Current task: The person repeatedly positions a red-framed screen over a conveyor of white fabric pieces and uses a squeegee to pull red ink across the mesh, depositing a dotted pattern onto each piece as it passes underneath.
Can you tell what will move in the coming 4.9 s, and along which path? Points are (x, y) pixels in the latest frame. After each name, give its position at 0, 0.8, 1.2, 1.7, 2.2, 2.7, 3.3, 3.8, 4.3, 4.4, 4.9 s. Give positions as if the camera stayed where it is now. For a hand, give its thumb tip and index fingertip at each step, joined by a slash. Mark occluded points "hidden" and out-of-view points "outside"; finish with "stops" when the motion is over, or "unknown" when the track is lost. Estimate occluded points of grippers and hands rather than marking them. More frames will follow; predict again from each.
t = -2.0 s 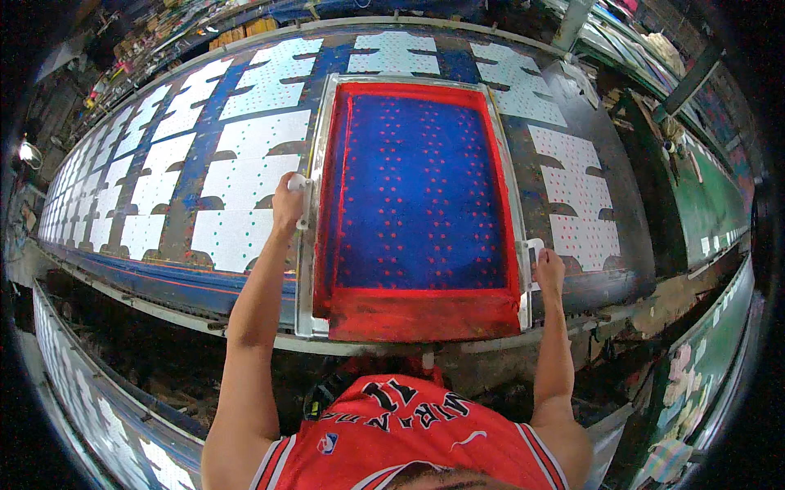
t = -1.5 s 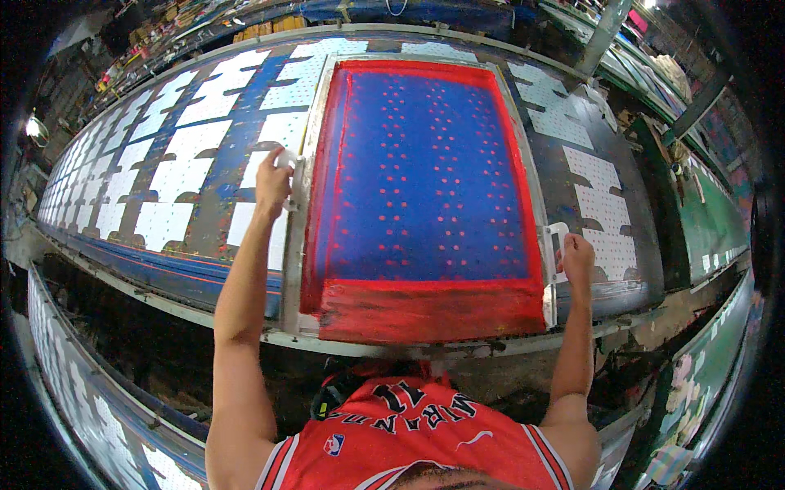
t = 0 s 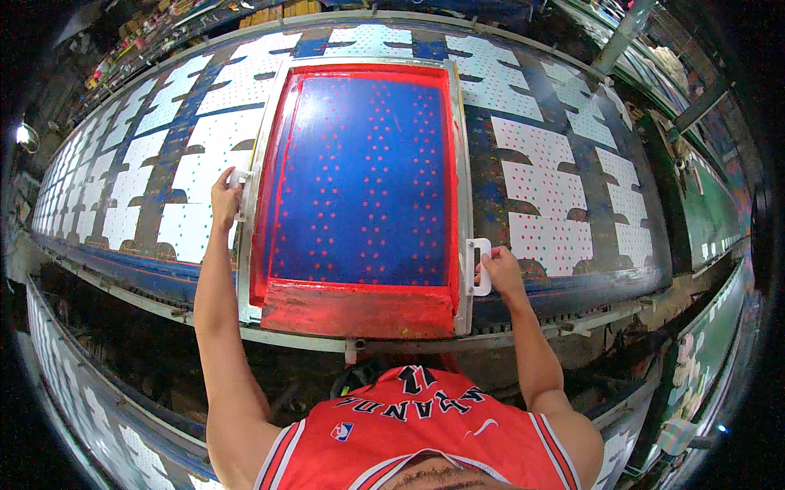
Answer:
red ink-stained wooden squeegee: (357, 311) (358, 311) (357, 311) (362, 298) (363, 294) (366, 272) (371, 129) (374, 92) (375, 82) (375, 82) (372, 142)
left hand: (240, 186)/(235, 167) (243, 194)/(240, 174) (247, 189)/(244, 170) (253, 187)/(251, 167) (255, 183)/(249, 166) (251, 188)/(247, 171) stops
right hand: (483, 255)/(485, 255) (486, 255)/(495, 243) (379, 343)/(370, 311) (381, 323)/(367, 297) (368, 308)/(368, 297) (368, 286)/(369, 276) (376, 137)/(379, 131) (372, 97)/(377, 92) (372, 88)/(381, 82) (371, 90)/(382, 83) (375, 144)/(380, 139)

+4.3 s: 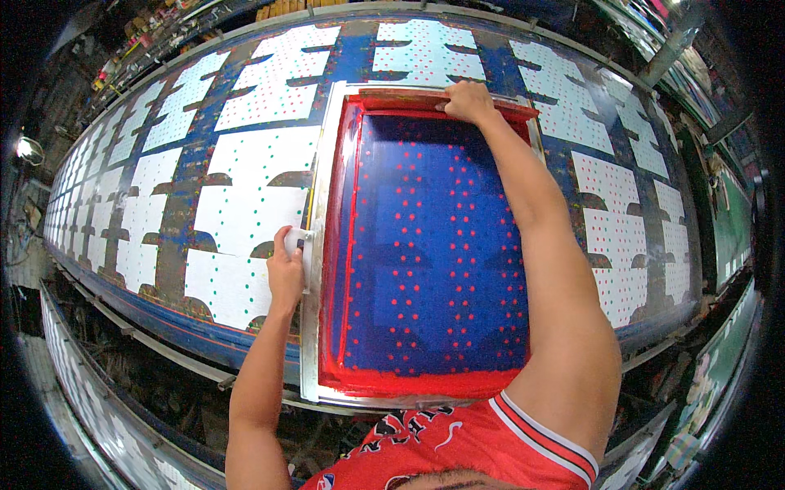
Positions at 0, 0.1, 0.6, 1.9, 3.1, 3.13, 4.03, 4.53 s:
screen printing frame with blue mesh and red border: (434, 230) (434, 230) (434, 230) (434, 230) (326, 213) (312, 211) (244, 217) (251, 225)
red ink-stained wooden squeegee: (450, 102) (450, 102) (456, 187) (434, 393) (305, 394) (288, 391) (215, 355) (226, 357)
left hand: (297, 251)/(287, 226) (297, 251)/(287, 226) (298, 245)/(289, 221) (298, 233)/(288, 209) (180, 217)/(176, 191) (170, 214)/(166, 189) (153, 223)/(147, 205) (160, 229)/(155, 211)
right hand: (445, 108)/(454, 101) (444, 111)/(456, 102) (459, 189)/(463, 181) (512, 365)/(529, 351) (501, 310)/(498, 314) (482, 311)/(480, 314) (328, 316)/(347, 310) (343, 321)/(353, 314)

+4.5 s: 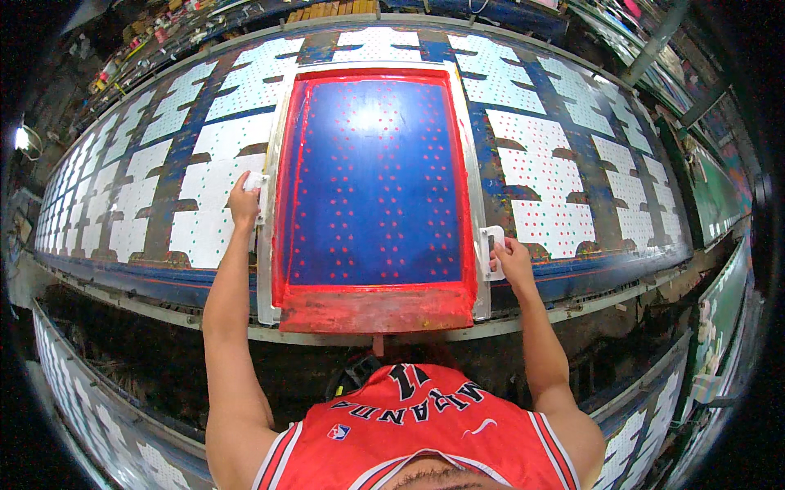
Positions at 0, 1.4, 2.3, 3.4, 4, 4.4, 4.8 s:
red ink-stained wooden squeegee: (377, 309) (385, 301) (390, 260) (373, 84) (378, 90) (383, 159) (388, 268)
right hand: (495, 244)/(495, 242) (417, 330)/(394, 301) (397, 278)/(394, 261) (387, 88)/(390, 82) (388, 94)/(393, 91) (395, 161)/(399, 155) (391, 281)/(397, 268)

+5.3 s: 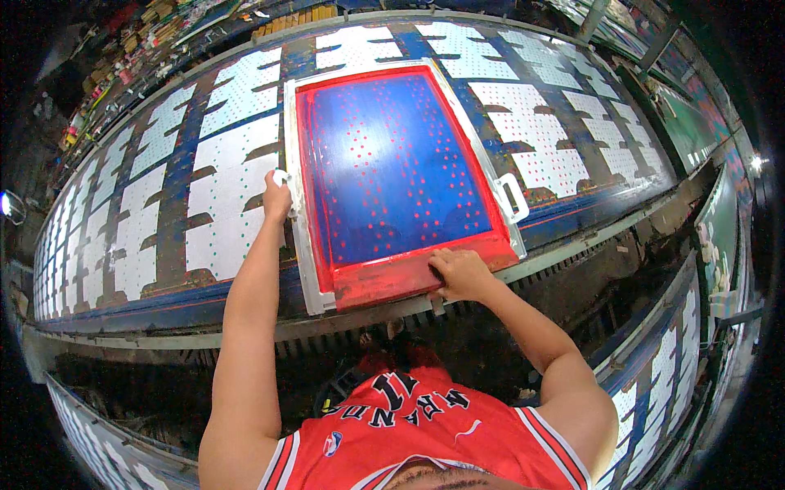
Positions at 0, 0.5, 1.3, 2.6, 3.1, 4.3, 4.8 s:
screen printing frame with blue mesh and red border: (391, 169) (389, 170) (343, 152) (237, 203) (239, 206) stops
red ink-stained wooden squeegee: (426, 272) (424, 274) (368, 273) (237, 314) (237, 312) (226, 310) (225, 296)
left hand: (283, 185)/(272, 171) (282, 192)/(270, 177) (227, 169)/(220, 156) (157, 231)/(150, 220) (157, 231)/(150, 220) (165, 230)/(160, 215) (165, 228)/(160, 214)
right hand: (433, 293)/(437, 264) (517, 183)/(527, 182) (485, 164)/(488, 181) (316, 227)/(336, 229) (317, 233)/(342, 231) (251, 325)/(231, 306) (233, 305)/(234, 293)

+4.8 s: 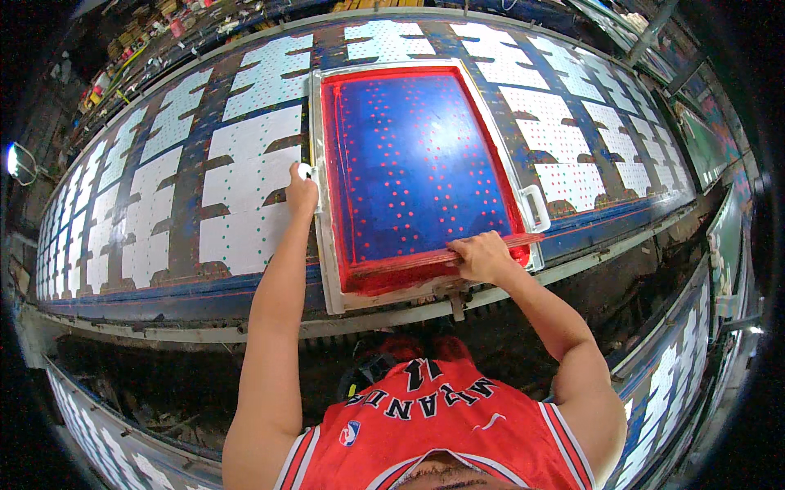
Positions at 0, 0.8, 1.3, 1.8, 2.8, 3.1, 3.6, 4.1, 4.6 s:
screen printing frame with blue mesh and red border: (417, 169) (417, 169) (417, 169) (417, 169) (417, 169) (417, 169) (417, 169) (414, 170) (383, 152)
red ink-stained wooden squeegee: (444, 257) (431, 176) (403, 89) (395, 72) (435, 185) (448, 260) (452, 278) (444, 279) (406, 279)
left hand: (306, 179)/(296, 162) (304, 188)/(292, 170) (302, 192)/(291, 172) (302, 192)/(290, 173) (303, 188)/(294, 172) (300, 182)/(291, 165) (298, 182)/(290, 164) (299, 186)/(292, 169) (252, 161)/(245, 143)
right hand: (462, 266)/(460, 252) (443, 187)/(442, 175) (405, 94)/(410, 90) (398, 77)/(403, 72) (438, 192)/(444, 185) (456, 273)/(458, 256) (459, 297)/(467, 274) (530, 198)/(531, 203) (517, 186)/(518, 197)

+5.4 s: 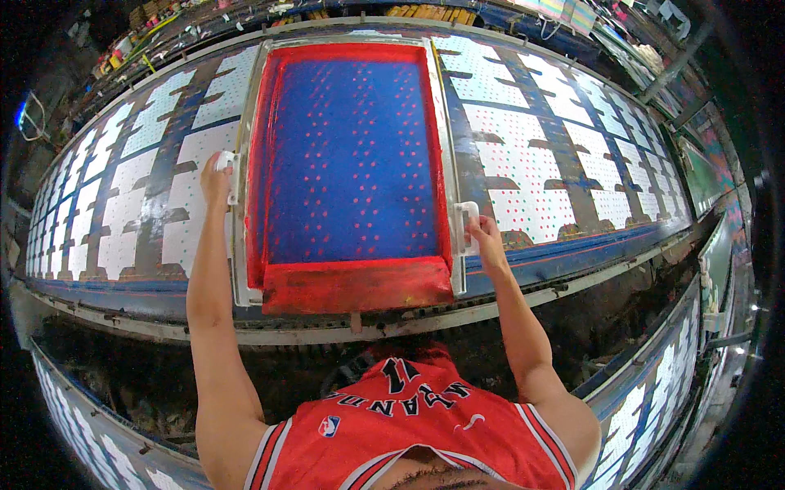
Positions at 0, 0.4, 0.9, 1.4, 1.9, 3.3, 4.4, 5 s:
screen printing frame with blue mesh and red border: (351, 159) (359, 175) (354, 179) (353, 187) stops
red ink-stained wooden squeegee: (357, 287) (367, 299) (368, 299) (366, 300) (368, 299) (351, 247) (354, 92) (356, 91)
left hand: (229, 167)/(220, 151) (241, 187)/(232, 173) (242, 198)/(234, 184) (243, 199)/(234, 183) (243, 198)/(236, 183) (247, 193)/(245, 183) (241, 203)/(237, 191) (241, 199)/(237, 187)
right hand: (471, 218)/(470, 217) (478, 227)/(479, 229) (469, 231)/(476, 231) (465, 234)/(477, 231) (410, 323)/(396, 294) (362, 262)/(364, 252) (354, 97)/(364, 89) (355, 94)/(366, 85)

